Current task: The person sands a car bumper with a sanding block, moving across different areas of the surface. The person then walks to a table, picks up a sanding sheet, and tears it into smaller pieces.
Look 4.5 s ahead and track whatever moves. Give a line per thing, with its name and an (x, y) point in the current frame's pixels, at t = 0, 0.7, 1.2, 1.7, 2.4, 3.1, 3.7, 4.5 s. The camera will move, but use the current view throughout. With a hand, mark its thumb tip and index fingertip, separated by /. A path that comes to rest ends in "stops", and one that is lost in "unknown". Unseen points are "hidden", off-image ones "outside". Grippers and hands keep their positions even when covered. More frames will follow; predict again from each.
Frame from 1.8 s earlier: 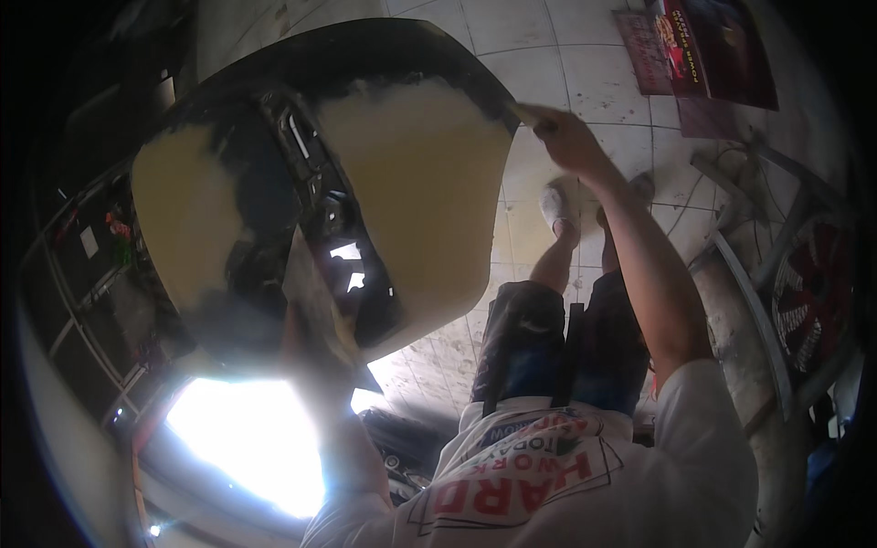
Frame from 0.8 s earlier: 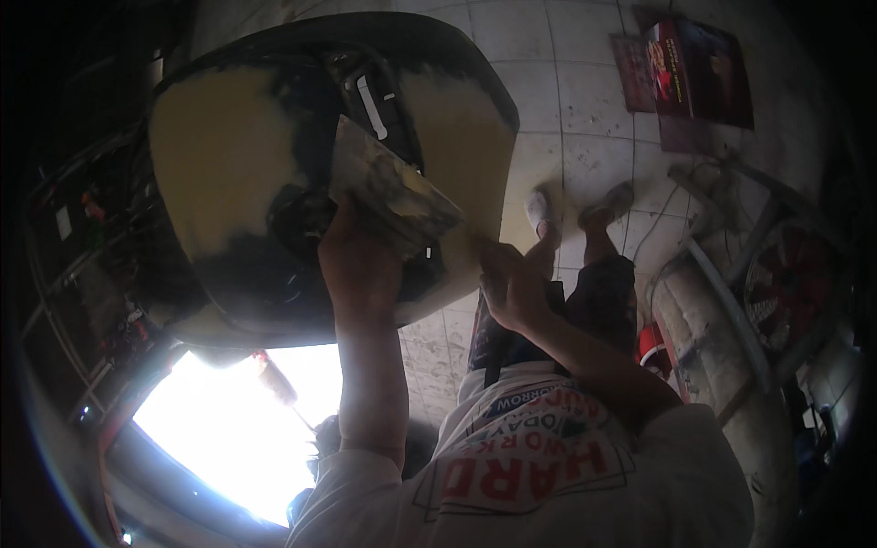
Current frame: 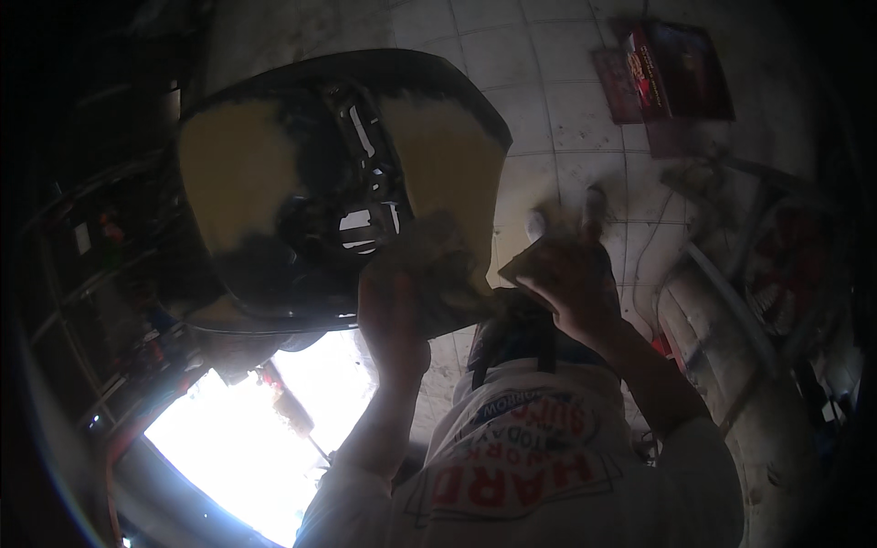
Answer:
wide metal putty plate: (436, 271) (374, 214) (368, 200) (369, 198) (371, 198) (367, 198) (366, 202) (406, 235)
small metal putty spreader: (528, 269) (498, 137) (462, 215) (496, 252) (476, 162) (488, 263) (430, 124) (540, 262)
left hand: (415, 281)/(410, 257) (394, 233)/(360, 206) (377, 208)/(363, 185) (383, 218)/(362, 197) (388, 221)/(363, 190) (379, 217)/(360, 194) (379, 212)/(357, 188) (376, 237)/(358, 218)
right hand: (534, 298)/(510, 277) (487, 137)/(494, 133) (453, 218)/(457, 201) (506, 264)/(483, 243) (458, 170)/(462, 157) (498, 277)/(471, 257) (424, 142)/(414, 123) (523, 307)/(516, 276)

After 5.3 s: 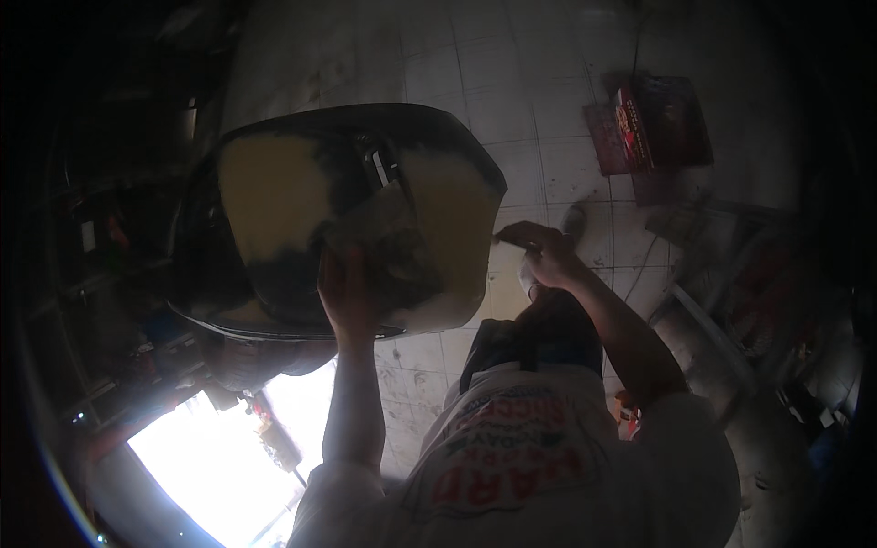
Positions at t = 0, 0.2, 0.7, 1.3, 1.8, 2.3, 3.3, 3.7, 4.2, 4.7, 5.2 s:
wide metal putty plate: (381, 244) (386, 261) (385, 244) (384, 241) (382, 241) (378, 240) (433, 242) (479, 217) (570, 245) (478, 206) (387, 257)
small metal putty spreader: (513, 240) (489, 180) (463, 240) (498, 243) (473, 177) (468, 299) (518, 247) (585, 222) (536, 206) (517, 227) (501, 186)
left hand: (356, 249)/(360, 234) (354, 241)/(367, 236) (373, 241)/(369, 224) (384, 239)/(370, 226) (372, 239)/(375, 230) (366, 240)/(365, 226) (444, 234)/(429, 217) (456, 227)/(444, 204) (527, 236)/(521, 214) (478, 209)/(473, 188) (362, 243)/(376, 235)
right hand: (525, 251)/(499, 234) (487, 189)/(475, 178) (454, 244)/(455, 232) (506, 247)/(489, 238) (459, 187)/(459, 176) (463, 305)/(459, 293) (525, 268)/(508, 237) (578, 241)/(568, 212) (571, 225)/(540, 233) (519, 257)/(505, 239) (497, 190)/(495, 184)

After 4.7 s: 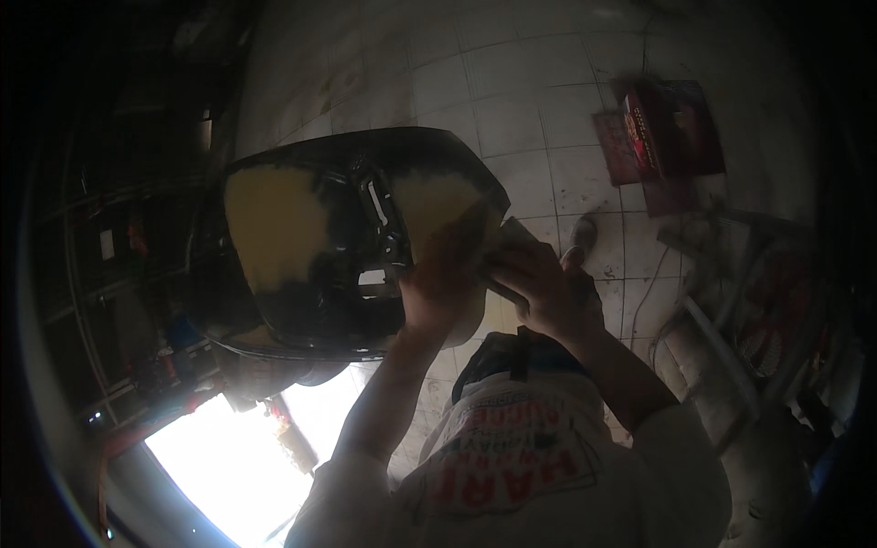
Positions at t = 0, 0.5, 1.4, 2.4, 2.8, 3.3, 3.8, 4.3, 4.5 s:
wide metal putty plate: (459, 247) (385, 286) (383, 260) (381, 266) (378, 263) (383, 264) (375, 253) stops
small metal putty spreader: (507, 258) (502, 207) (465, 330) (510, 237) (490, 192) (470, 267) (502, 315) (486, 202) (480, 234)
left hand: (459, 250)/(455, 229) (361, 273)/(375, 264) (382, 263)/(375, 248) (384, 257)/(376, 243) (372, 253)/(379, 254) (386, 251)/(381, 247) (396, 265)/(379, 244) (396, 266)/(376, 251) (398, 270)/(379, 243)
right hand: (511, 287)/(493, 271) (498, 211)/(496, 204) (466, 337)/(459, 323) (508, 242)/(500, 228) (480, 194)/(480, 188) (459, 270)/(460, 256) (501, 317)/(487, 305) (474, 205)/(477, 195) (468, 237)/(471, 226)

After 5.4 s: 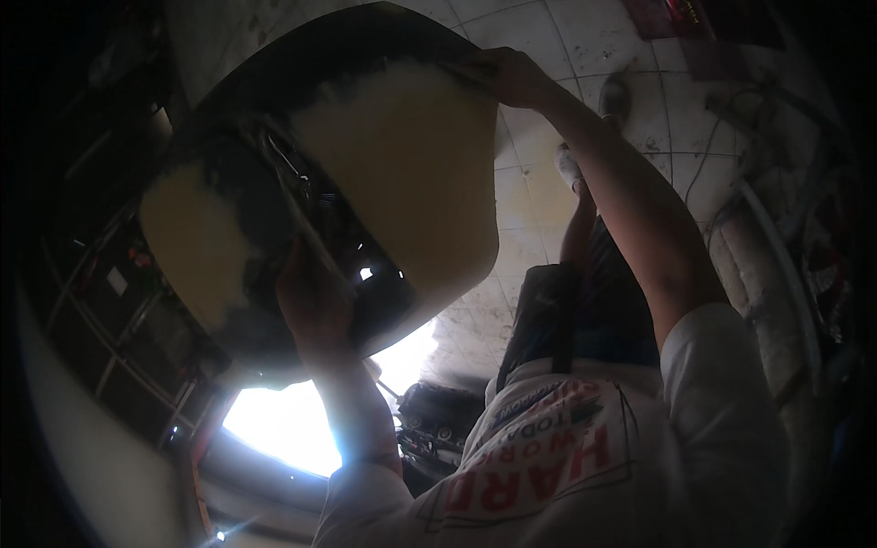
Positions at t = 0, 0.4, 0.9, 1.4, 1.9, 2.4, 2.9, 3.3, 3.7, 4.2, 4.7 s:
wide metal putty plate: (310, 226) (330, 233) (324, 234) (326, 233) (323, 227) (312, 228) (288, 237) (269, 239) (278, 250) (332, 292) (295, 283)
small metal putty spreader: (466, 71) (463, 182) (511, 269) (410, 74) (471, 285) (510, 78) (485, 115) (490, 201) (503, 277) (513, 234) (530, 162)
left hand: (334, 236)/(329, 224) (341, 236)/(324, 212) (340, 233)/(317, 212) (351, 235)/(316, 207) (344, 222)/(322, 195) (280, 233)/(308, 196) (248, 262)/(274, 221) (244, 268)/(271, 220) (264, 284)/(275, 227) (380, 266)/(310, 216) (330, 257)/(255, 218)
right hand: (465, 73)/(460, 63) (449, 193)/(444, 171) (519, 275)/(494, 266) (397, 99)/(382, 80) (472, 301)/(451, 287) (527, 92)/(501, 73) (481, 127)/(469, 111) (472, 218)/(471, 201) (494, 298)/(475, 291) (518, 256)/(513, 215) (546, 161)/(533, 156)

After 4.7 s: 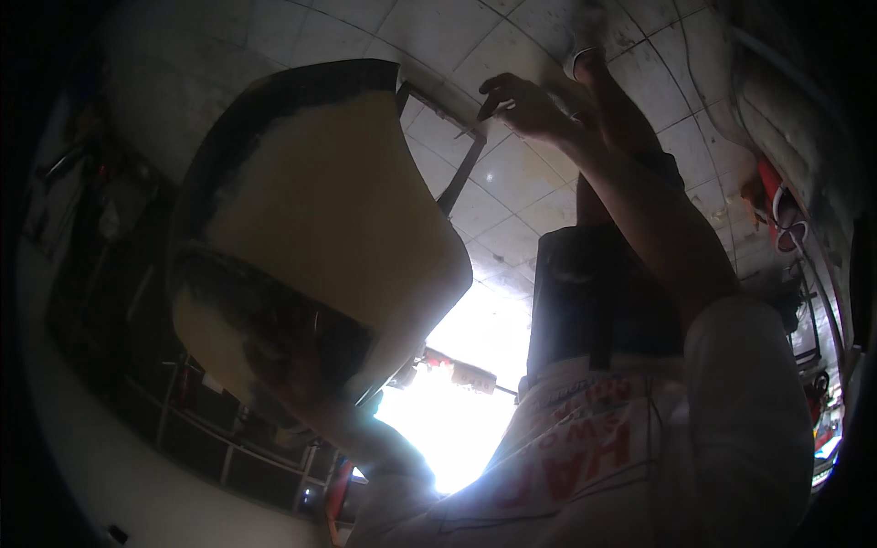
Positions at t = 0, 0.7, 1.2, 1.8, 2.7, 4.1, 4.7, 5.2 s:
wide metal putty plate: (274, 329) (272, 353) (273, 348) (335, 345) (574, 232) (440, 426) (619, 410) (622, 298)
small metal putty spreader: (480, 123) (394, 114) (537, 325) (529, 293) (617, 189) (552, 434) (610, 407) (607, 343)
left hand: (300, 297)/(224, 292) (275, 298)/(214, 290) (267, 300)/(220, 291) (352, 343)/(320, 334) (583, 232)/(570, 205) (428, 434)/(404, 412) (572, 416)/(585, 382) (359, 351)/(312, 341)
right hand: (495, 114)/(479, 116) (385, 99)/(378, 101) (524, 291)/(527, 298) (558, 300)/(545, 272) (627, 212)/(614, 199) (562, 435)/(542, 447) (616, 422)/(616, 397) (619, 370)/(619, 321)

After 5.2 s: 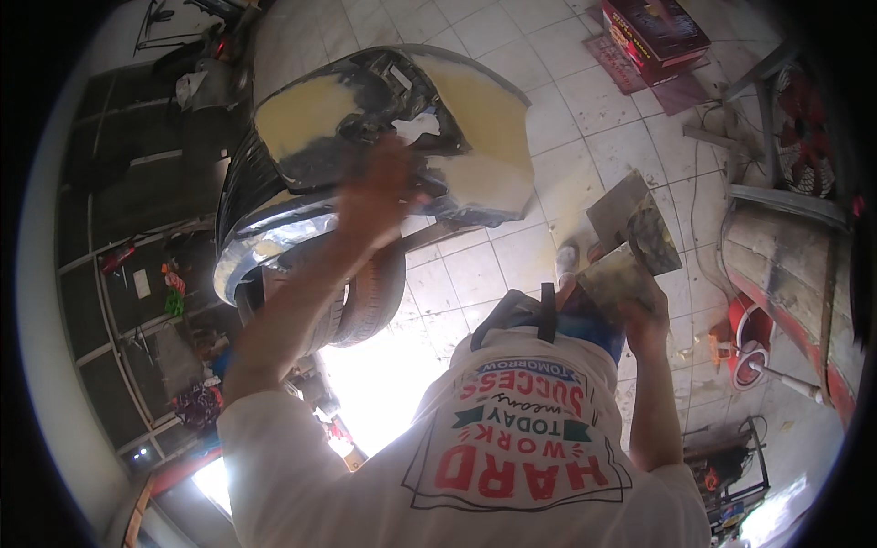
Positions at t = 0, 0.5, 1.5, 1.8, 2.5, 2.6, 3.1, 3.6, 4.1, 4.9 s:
wide metal putty plate: (634, 223) (630, 215) (430, 263) (425, 265) (419, 269) stops
small metal putty spreader: (617, 279) (614, 274) (521, 274) (522, 209) (465, 202) (478, 201) (470, 212) (478, 206) (491, 185) (479, 210)
left hand: (416, 195)/(402, 150) (508, 297)/(511, 278) (418, 273)/(413, 258) (388, 257)/(395, 254) (456, 227)/(460, 216) (454, 229)/(454, 220) (451, 231)/(455, 207) (449, 229)/(456, 213) (449, 228)/(451, 213) (450, 226)/(446, 226)
right hand: (625, 309)/(627, 261) (619, 305)/(627, 264) (545, 285)/(507, 269) (537, 230)/(512, 196) (469, 230)/(450, 196) (486, 228)/(462, 188) (470, 236)/(459, 199) (463, 228)/(456, 198) (501, 210)/(484, 173) (479, 234)/(463, 199)

